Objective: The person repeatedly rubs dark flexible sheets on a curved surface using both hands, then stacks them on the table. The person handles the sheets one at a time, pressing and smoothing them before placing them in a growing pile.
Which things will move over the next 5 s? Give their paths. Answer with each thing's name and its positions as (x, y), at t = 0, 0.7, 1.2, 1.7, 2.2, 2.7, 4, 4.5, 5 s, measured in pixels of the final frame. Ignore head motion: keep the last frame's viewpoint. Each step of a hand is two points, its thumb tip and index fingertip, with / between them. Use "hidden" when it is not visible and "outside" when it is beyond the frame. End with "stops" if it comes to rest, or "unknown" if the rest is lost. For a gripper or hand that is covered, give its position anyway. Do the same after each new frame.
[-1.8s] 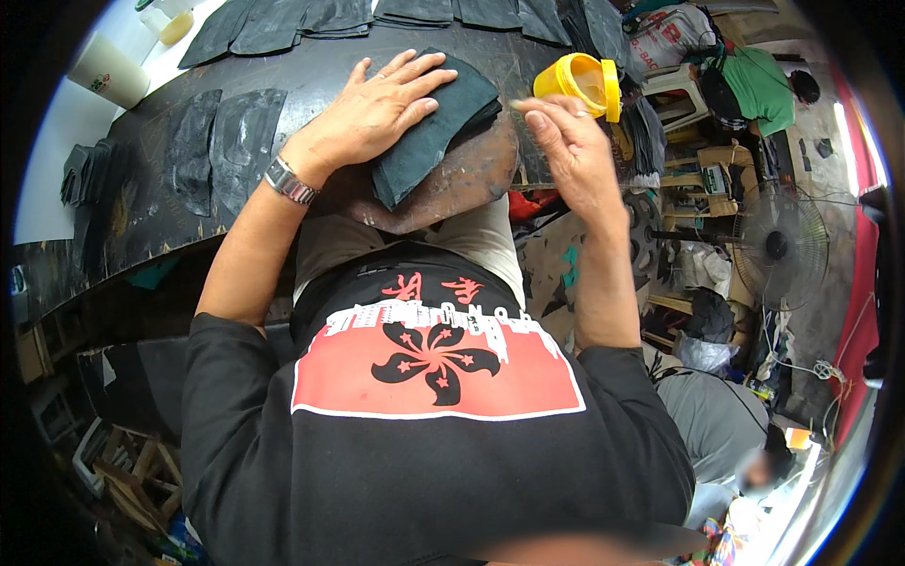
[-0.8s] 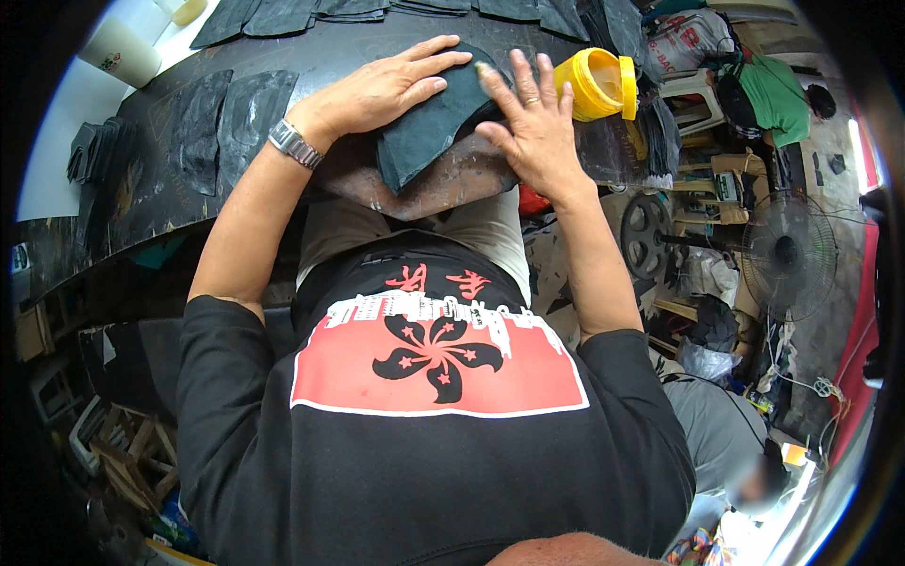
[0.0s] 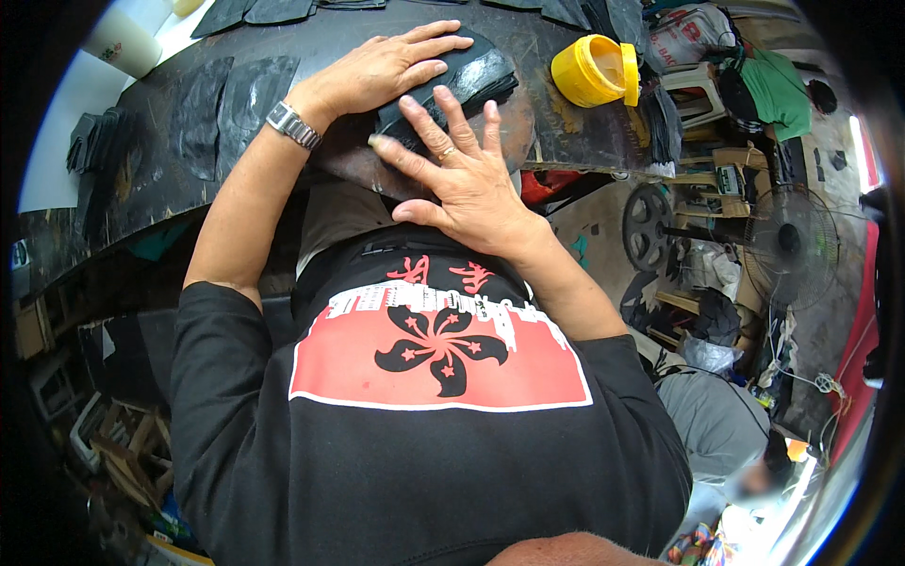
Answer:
dark leather sheet: (455, 85) (428, 99) (441, 80) (441, 94) (440, 90) (440, 93) (431, 97) (430, 103) (418, 112)
left hand: (440, 68)/(463, 44) (418, 59)/(440, 31) (413, 59)/(439, 34) (416, 63)/(437, 28) (416, 68)/(422, 35) (421, 81)/(434, 41) (415, 96)/(434, 40) (416, 95)/(421, 17) (415, 98)/(417, 22)
right hand: (392, 217)/(378, 153) (451, 97)/(483, 37) (395, 195)/(392, 118) (548, 97)/(551, 72) (585, 68)/(598, 85) (530, 63)/(505, 57) (458, 69)/(474, 33) (435, 83)/(435, 33) (425, 119)/(413, 64)

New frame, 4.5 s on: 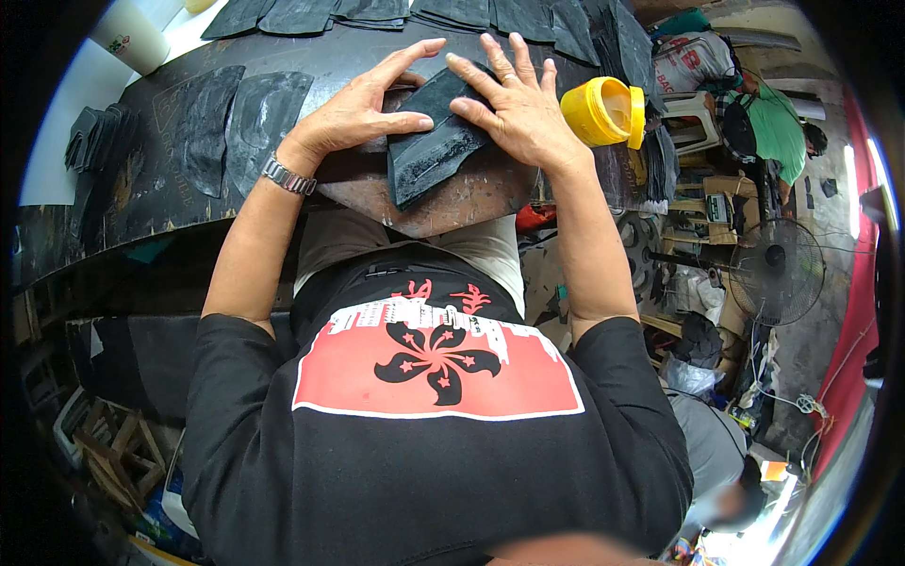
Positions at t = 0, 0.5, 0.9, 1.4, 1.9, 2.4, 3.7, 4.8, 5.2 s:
dark leather sheet: (441, 136) (429, 145) (420, 145) (419, 146) (417, 136) (428, 132) (435, 133) (375, 129) (123, 277)
left hand: (429, 128)/(440, 45) (428, 130)/(436, 50) (403, 137)/(395, 66) (382, 98)/(420, 98) (395, 79)/(427, 85) (403, 84)/(429, 92) (456, 80)/(477, 47) (325, 82)/(368, 28) (73, 270)/(53, 235)
right hand: (447, 115)/(451, 62) (435, 152)/(427, 93) (410, 175)/(400, 107) (403, 179)/(393, 116) (399, 171)/(395, 113) (422, 207)/(418, 151) (450, 147)/(484, 90) (512, 134)/(539, 69) (498, 136)/(537, 73)

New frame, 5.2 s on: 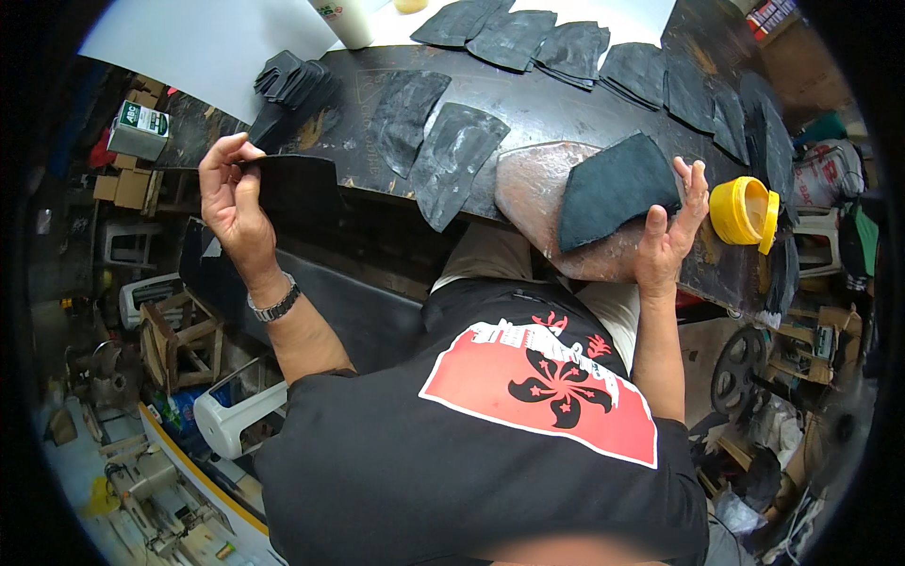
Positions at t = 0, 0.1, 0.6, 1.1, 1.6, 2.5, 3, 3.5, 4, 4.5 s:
dark leather sheet: (300, 198) (297, 195) (340, 134) stops
left hand: (250, 169)/(243, 131) (256, 164)/(256, 133) (314, 99)/(330, 82) (328, 98)/(331, 68) (527, 127)/(535, 100) (602, 162)/(591, 115) (596, 163)/(605, 151) (522, 61)/(533, 51) (452, 12)/(439, 4) (460, 7)/(442, 5)
right hand: (655, 209)/(695, 162) (658, 207)/(695, 160) (665, 204)/(689, 155) (669, 202)/(689, 153) (671, 196)/(703, 164) (654, 181)/(696, 162) (677, 196)/(712, 179) (684, 229)/(722, 211) (679, 220)/(715, 204) (674, 221)/(709, 202)

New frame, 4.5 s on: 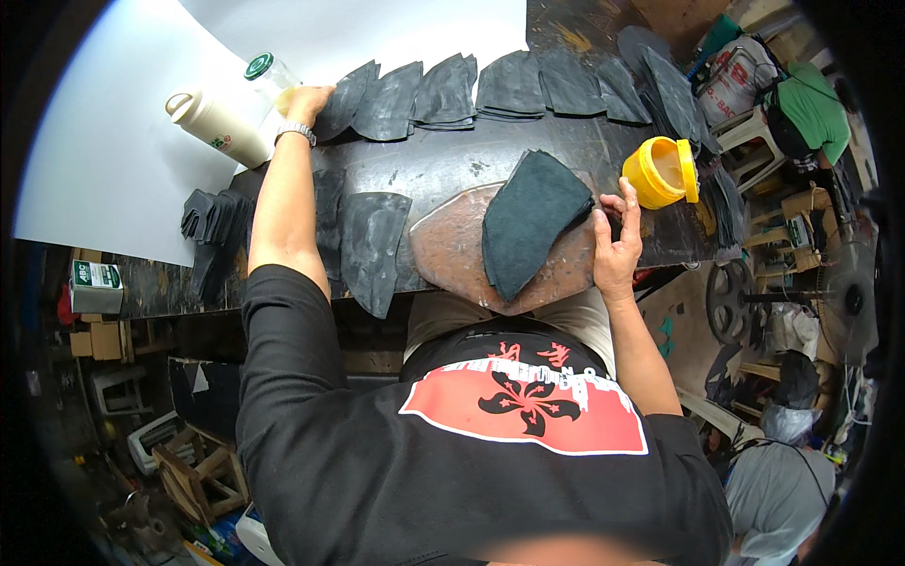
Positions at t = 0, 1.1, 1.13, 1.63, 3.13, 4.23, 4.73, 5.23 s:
bunch of gray-black leather sheets: (344, 102) (317, 84) (323, 82) (380, 110) (349, 84) (436, 93) stops
bunch of gray-black leather sheets: (387, 103) (387, 103) (387, 103) hidden (363, 115) hidden hidden hidden
left hand: (337, 87)/(322, 90) (303, 60)/(305, 63) (305, 58)/(308, 61) (365, 84)/(359, 85) (322, 72)/(322, 76) (414, 64)/(399, 51) (413, 80)/(414, 51) (410, 84)/(409, 55)
right hand: (596, 214)/(622, 180) (594, 221)/(615, 187) (594, 221)/(615, 187) (595, 216)/(611, 184) (593, 214)/(601, 187) (594, 214)/(600, 190) (595, 214)/(602, 190) (599, 213)/(616, 185)

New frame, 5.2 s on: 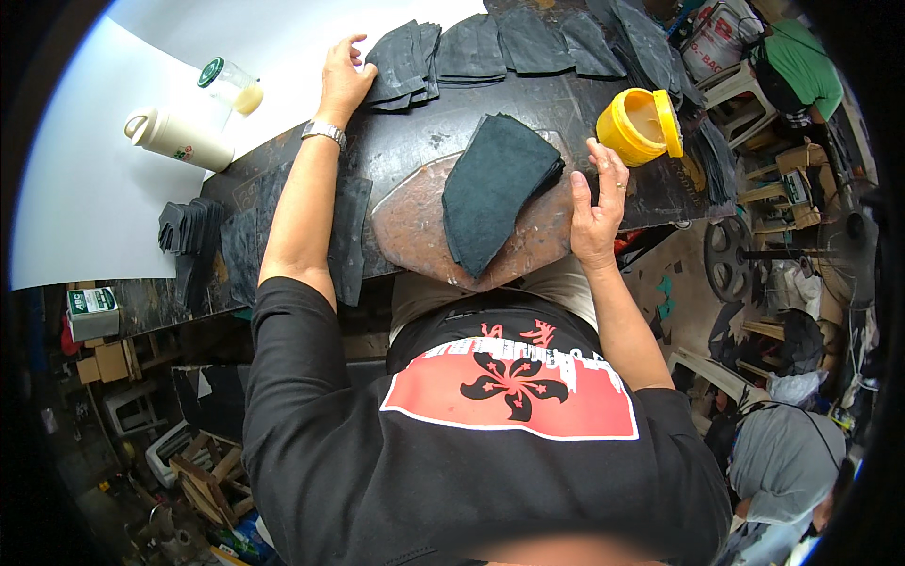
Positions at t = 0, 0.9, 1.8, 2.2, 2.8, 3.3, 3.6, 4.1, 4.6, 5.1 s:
bunch of gray-black leather sheets: (396, 65) (413, 60) (469, 33) (473, 44) (477, 45) (409, 70) (413, 73) (426, 78) stops
bunch of gray-black leather sheets: (427, 68) (431, 99) hidden hidden hidden hidden hidden hidden hidden hidden
bunch of gray-black leather sheets: (471, 51) (471, 51) (471, 51) (461, 77) (464, 83) (402, 113) (401, 116) hidden hidden hidden
bunch of gray-black leather sheets: (534, 42) (534, 42) (534, 42) (534, 42) (534, 42) (534, 42) (534, 42) (534, 42) (535, 44) (488, 11)
left hand: (367, 64)/(362, 34) (389, 64)/(383, 56) (435, 38)/(438, 28) (447, 49)/(429, 38) (453, 47)/(436, 38) (388, 73)/(367, 42) (387, 70)/(398, 33) (458, 15)/outside (521, 49)/(490, 39) (478, 16)/outside

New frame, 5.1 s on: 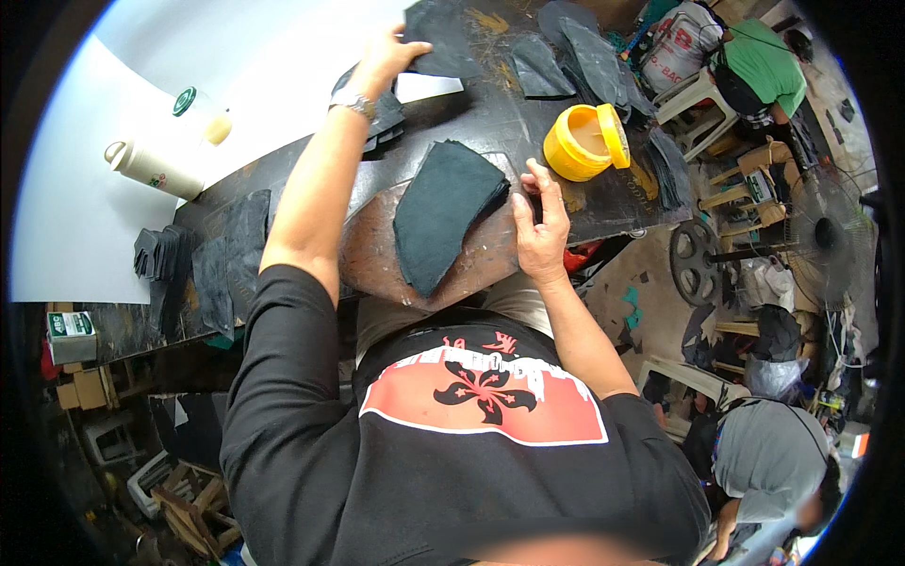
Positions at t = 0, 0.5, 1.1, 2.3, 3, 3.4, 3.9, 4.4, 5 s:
bunch of gray-black leather sheets: (441, 40) (365, 97) (360, 102) (360, 102) hidden hidden hidden hidden hidden
bunch of gray-black leather sheets: (540, 68) (540, 68) (541, 69) (371, 52) (362, 93) stops
left hand: (432, 45)/(406, 27) (349, 98)/(314, 74) (531, 67)/(495, 54) (366, 45)/(338, 16) (344, 100)/(331, 58) (351, 143)/(351, 117) (384, 212)/(380, 192) (387, 211)/(382, 193) (390, 210)/(387, 191)
right hand: (518, 197)/(529, 163) (520, 195)/(531, 161) (519, 202)/(541, 167) (520, 202)/(540, 164) (517, 201)/(537, 166) (535, 178)/(571, 122) (534, 91)/(509, 50) (526, 81)/(521, 43) (529, 70)/(518, 30)

